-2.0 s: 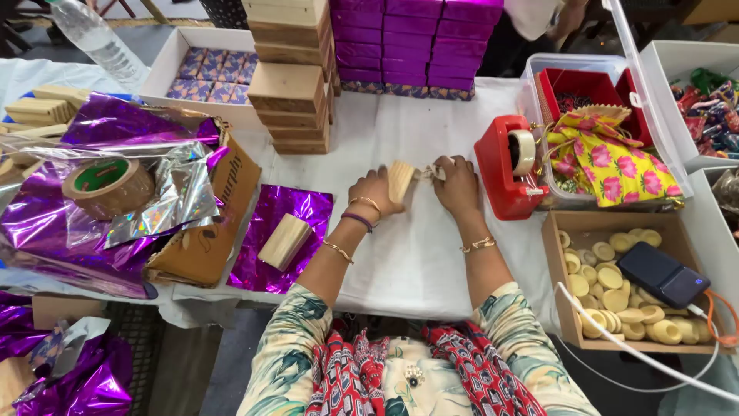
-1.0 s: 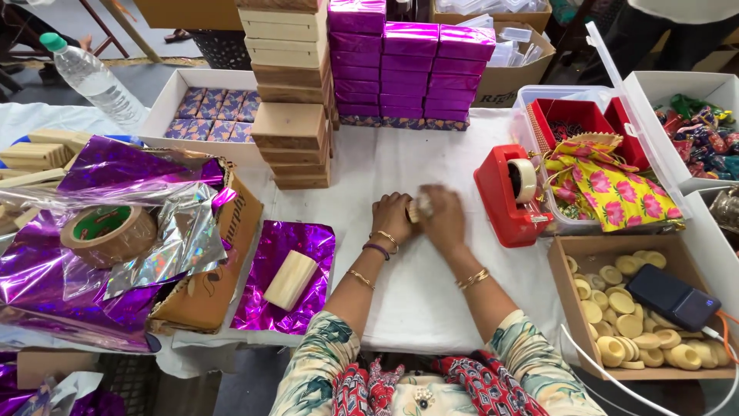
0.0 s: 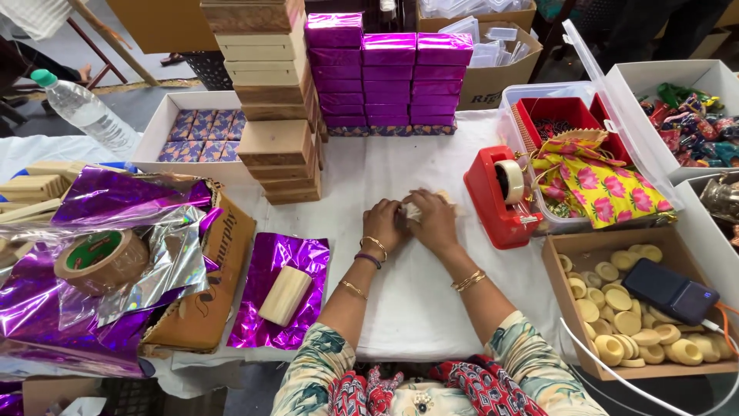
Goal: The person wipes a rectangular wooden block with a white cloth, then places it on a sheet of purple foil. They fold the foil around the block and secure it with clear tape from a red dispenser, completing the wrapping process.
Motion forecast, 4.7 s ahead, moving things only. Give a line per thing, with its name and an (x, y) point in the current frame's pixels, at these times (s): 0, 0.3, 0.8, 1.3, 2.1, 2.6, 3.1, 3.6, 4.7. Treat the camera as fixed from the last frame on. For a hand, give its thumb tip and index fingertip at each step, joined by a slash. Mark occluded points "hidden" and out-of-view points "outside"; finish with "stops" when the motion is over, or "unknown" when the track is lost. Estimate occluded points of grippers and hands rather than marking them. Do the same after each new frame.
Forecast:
light wooden block: (430, 203) (439, 202) (432, 209) (434, 207) (413, 213) (414, 213) (415, 210) (416, 206) (409, 210)
small white cloth: (412, 211) (414, 210) (409, 214) (411, 215) (423, 205) (430, 205) (407, 210) (404, 216) (424, 209)
left hand: (407, 220)/(403, 207) (419, 230)/(407, 205) (416, 227)/(404, 204) (415, 224)/(404, 205) (416, 231)/(403, 209) (420, 229)/(405, 208) (416, 229)/(402, 204) (412, 224)/(403, 204) (416, 223)/(399, 204)
right hand: (410, 216)/(405, 199) (416, 215)/(407, 196) (413, 216)/(407, 195) (412, 214)/(407, 191) (418, 207)/(416, 181) (422, 208)/(417, 183) (411, 212)/(406, 195) (406, 214)/(404, 197) (416, 206)/(417, 188)

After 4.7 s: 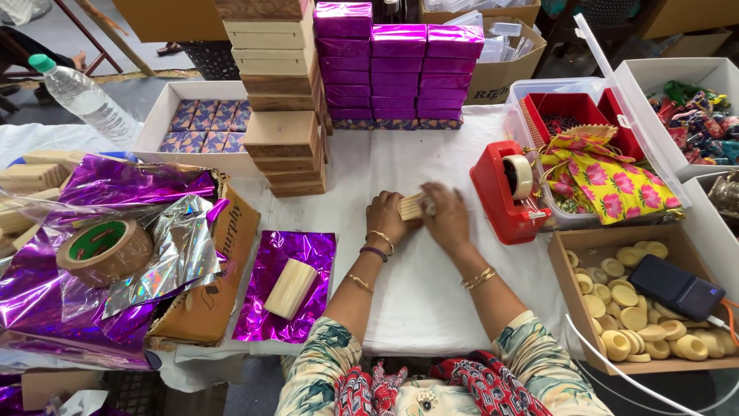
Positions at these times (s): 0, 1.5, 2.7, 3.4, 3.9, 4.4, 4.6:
small white cloth: (428, 206) (415, 206) (437, 201) (406, 211) (408, 214) (423, 207) (430, 202)
right hand: (421, 203)/(422, 185) (412, 210)/(422, 187) (428, 199)/(429, 180) (407, 211)/(407, 193) (411, 222)/(406, 196) (418, 206)/(418, 188) (424, 200)/(427, 186)

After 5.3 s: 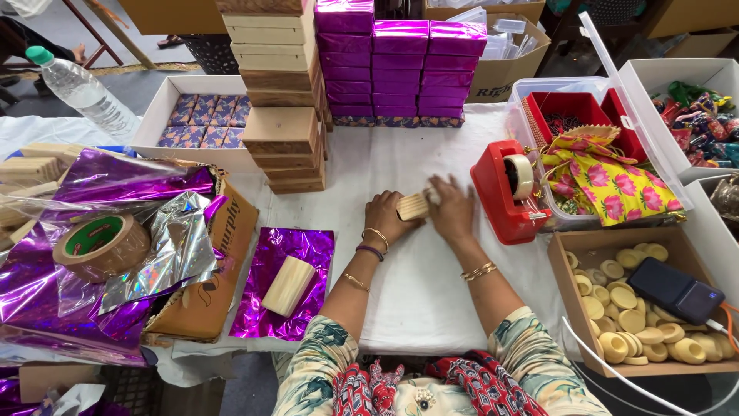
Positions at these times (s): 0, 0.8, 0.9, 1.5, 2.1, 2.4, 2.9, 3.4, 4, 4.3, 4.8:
light wooden block: (413, 206) (415, 201) (416, 200) (412, 206) (424, 200) (412, 209) (415, 215) (418, 223) (421, 209) (422, 203) (418, 203)
small white cloth: (433, 196) (441, 188) (441, 187) (418, 207) (406, 212) (414, 203) (419, 207) (424, 211) (435, 194) (440, 186) (413, 207)
left hand: (420, 221)/(404, 200) (420, 210)/(408, 187) (420, 209)/(408, 185) (418, 220)/(407, 197) (420, 223)/(409, 191) (420, 224)/(410, 197) (448, 225)/(439, 204) outside (470, 218)/(454, 191) (425, 228)/(409, 181) (416, 216)/(409, 196)
right hand: (423, 196)/(425, 180) (433, 185)/(439, 169) (434, 184)/(439, 169) (412, 201)/(416, 186) (407, 203)/(409, 189) (416, 195)/(417, 186) (418, 205)/(417, 190) (420, 202)/(423, 195) (414, 206)/(415, 195) (428, 185)/(431, 176) (413, 201)/(414, 184)

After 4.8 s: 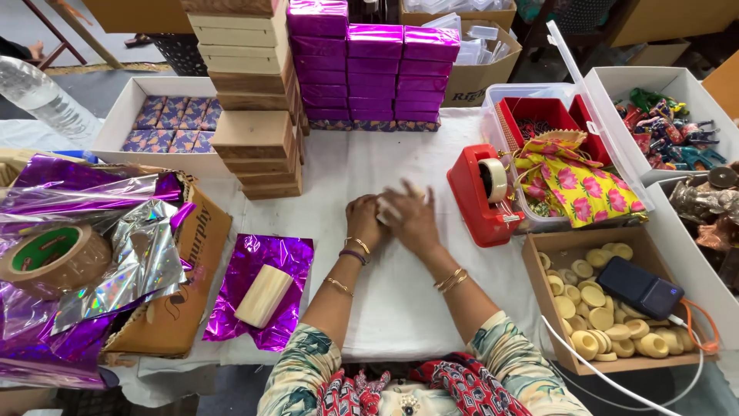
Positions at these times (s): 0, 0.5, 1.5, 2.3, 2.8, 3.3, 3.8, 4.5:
small white cloth: (389, 213) (391, 207) (413, 194) (415, 193) (414, 195) (394, 206) (387, 214) (407, 196)
right hand: (389, 207)/(389, 189) (390, 203)/(390, 192) (402, 194)/(404, 183) (403, 193)/(404, 182) (402, 195)/(404, 184) (392, 203)/(391, 192) (391, 205)/(390, 193) (398, 199)/(397, 187)

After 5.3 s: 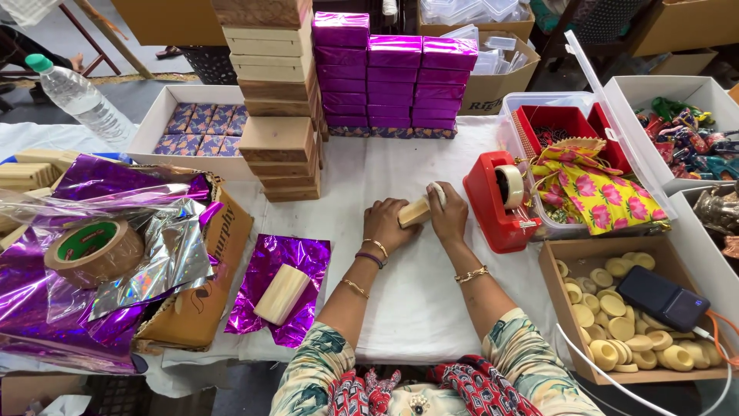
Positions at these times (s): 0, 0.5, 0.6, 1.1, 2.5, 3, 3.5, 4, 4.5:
light wooden block: (417, 210) (423, 213) (423, 212) (437, 215) (391, 218) (423, 205) (417, 207) (404, 218) (409, 213)
small white cloth: (438, 194) (437, 195) (438, 194) (455, 196) (411, 206) (433, 195) (390, 209) (407, 213) (415, 202)
left hand: (419, 228)/(408, 205) (421, 226)/(418, 211) (420, 226)/(417, 208) (424, 221)/(425, 193) outside (435, 230)/(417, 185) (400, 221)/(394, 203) (411, 230)/(404, 213) (412, 230)/(405, 203)
right hand: (428, 187)/(432, 185) (429, 186)/(423, 194) (428, 188)/(421, 195) (442, 184)/(443, 196) (412, 196)/(404, 200) (417, 196)/(430, 194) (392, 212)/(394, 198) (405, 203)/(404, 189) (412, 202)/(409, 189)

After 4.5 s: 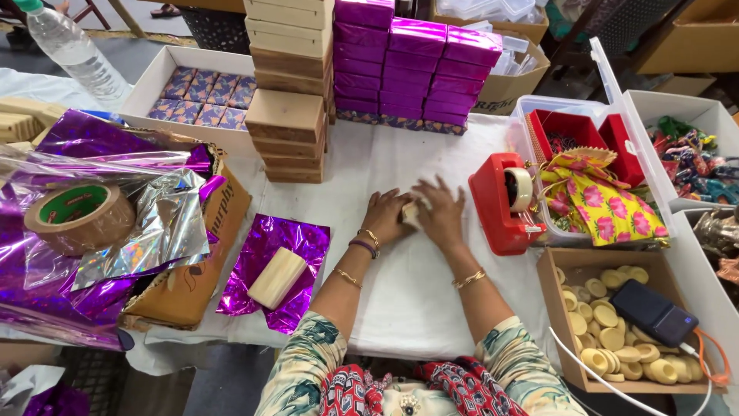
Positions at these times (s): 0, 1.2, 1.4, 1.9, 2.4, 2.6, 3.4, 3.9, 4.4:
small white cloth: (421, 202) (423, 207) (425, 199) (436, 198) (442, 196) (415, 214) (439, 199) (421, 208) (407, 214)
right hand: (418, 202)/(416, 188) (416, 202)/(417, 192) (422, 198)/(422, 190) (426, 196)/(427, 189) (430, 196)/(432, 186) (414, 206)/(415, 195) (426, 197)/(427, 188) (415, 201)/(416, 191) (407, 207)/(408, 195)

